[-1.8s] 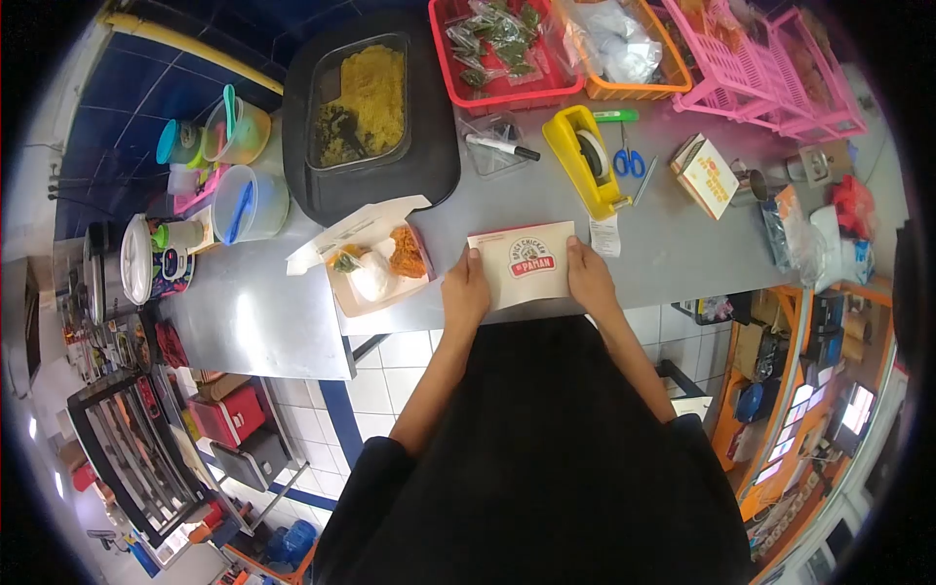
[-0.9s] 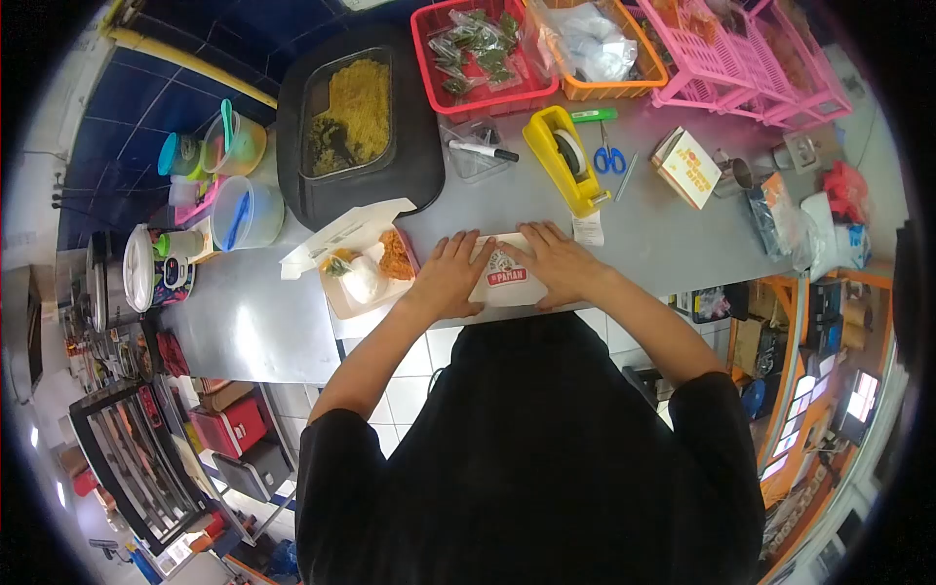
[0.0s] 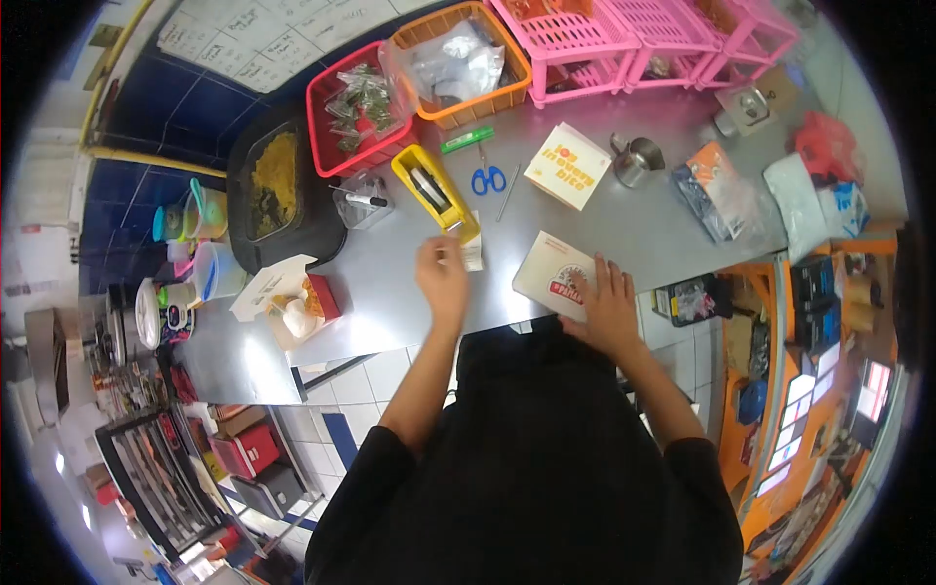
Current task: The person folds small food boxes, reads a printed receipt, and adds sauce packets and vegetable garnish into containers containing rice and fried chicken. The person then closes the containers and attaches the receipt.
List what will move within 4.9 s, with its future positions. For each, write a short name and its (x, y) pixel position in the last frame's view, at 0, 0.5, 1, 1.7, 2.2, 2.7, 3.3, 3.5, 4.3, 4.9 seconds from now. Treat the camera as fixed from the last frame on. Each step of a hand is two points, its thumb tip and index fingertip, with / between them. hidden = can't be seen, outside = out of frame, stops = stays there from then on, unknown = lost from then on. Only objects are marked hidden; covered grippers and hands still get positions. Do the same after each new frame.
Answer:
cream and red meal box with logo: (563, 278) (625, 264) (622, 253) (616, 249) (669, 327) (654, 333) (614, 280) (619, 251) (629, 258) (629, 258)
left hand: (462, 238)/(458, 241) (445, 216)/(451, 213) (592, 275)/(592, 276) (608, 283)/(595, 282) (557, 280)/(564, 297) (615, 291)/(616, 322) (497, 293)/(498, 300) (464, 298)/(462, 298) (266, 325)/(264, 321) (278, 346)/(261, 324)
right hand: (570, 319)/(577, 272) (623, 306)/(645, 261) (624, 298)/(642, 250) (610, 292)/(636, 245) (673, 344)/(696, 299) (645, 376)/(639, 375) (623, 318)/(619, 275) (611, 289)/(625, 239) (283, 306)/(281, 285) (318, 324)/(295, 301)

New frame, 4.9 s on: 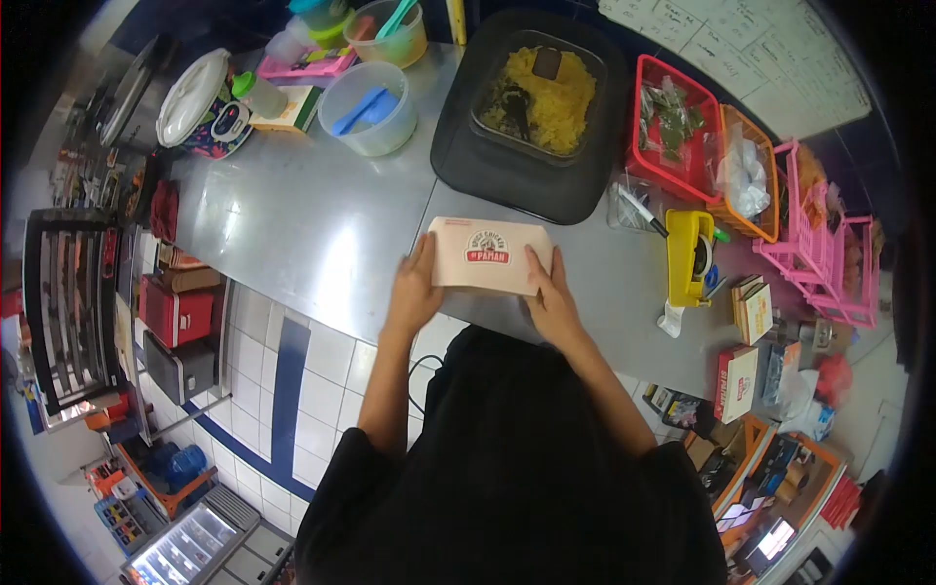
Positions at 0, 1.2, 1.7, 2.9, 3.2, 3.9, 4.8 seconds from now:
cream and red meal box with logo, holding rice and chicken: (490, 257) (553, 301) (562, 301) (586, 320) (587, 317) (591, 310) (748, 383)
left hand: (434, 275)/(429, 232) (522, 291)/(512, 264) (537, 322)/(582, 287) (694, 334)/(684, 334) (601, 345)/(594, 363) (581, 315)/(558, 296) (754, 417)/(773, 385)
right hand: (528, 291)/(527, 250) (604, 306)/(609, 293) (585, 345)/(591, 298) (610, 360)/(618, 324) (614, 359)/(624, 324) (669, 358)/(676, 343) (757, 397)/(749, 387)

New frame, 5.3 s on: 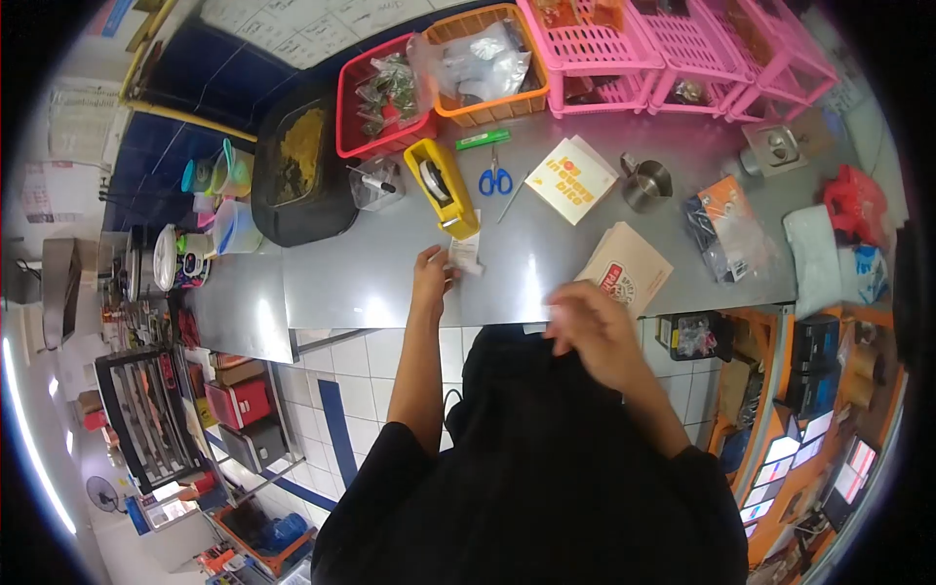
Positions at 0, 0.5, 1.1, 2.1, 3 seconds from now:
thin pale green pen: (510, 202) (510, 202) (511, 196) (438, 337) (438, 328)
left hand: (441, 251)/(441, 250) (459, 289)/(466, 299) (504, 234)/(498, 217) (436, 315)/(441, 317) (439, 307)/(441, 309)
right hand: (557, 313)/(547, 303) (477, 276)/(492, 263) (476, 302)/(479, 292) (466, 310)/(463, 277) (467, 313)/(464, 272)

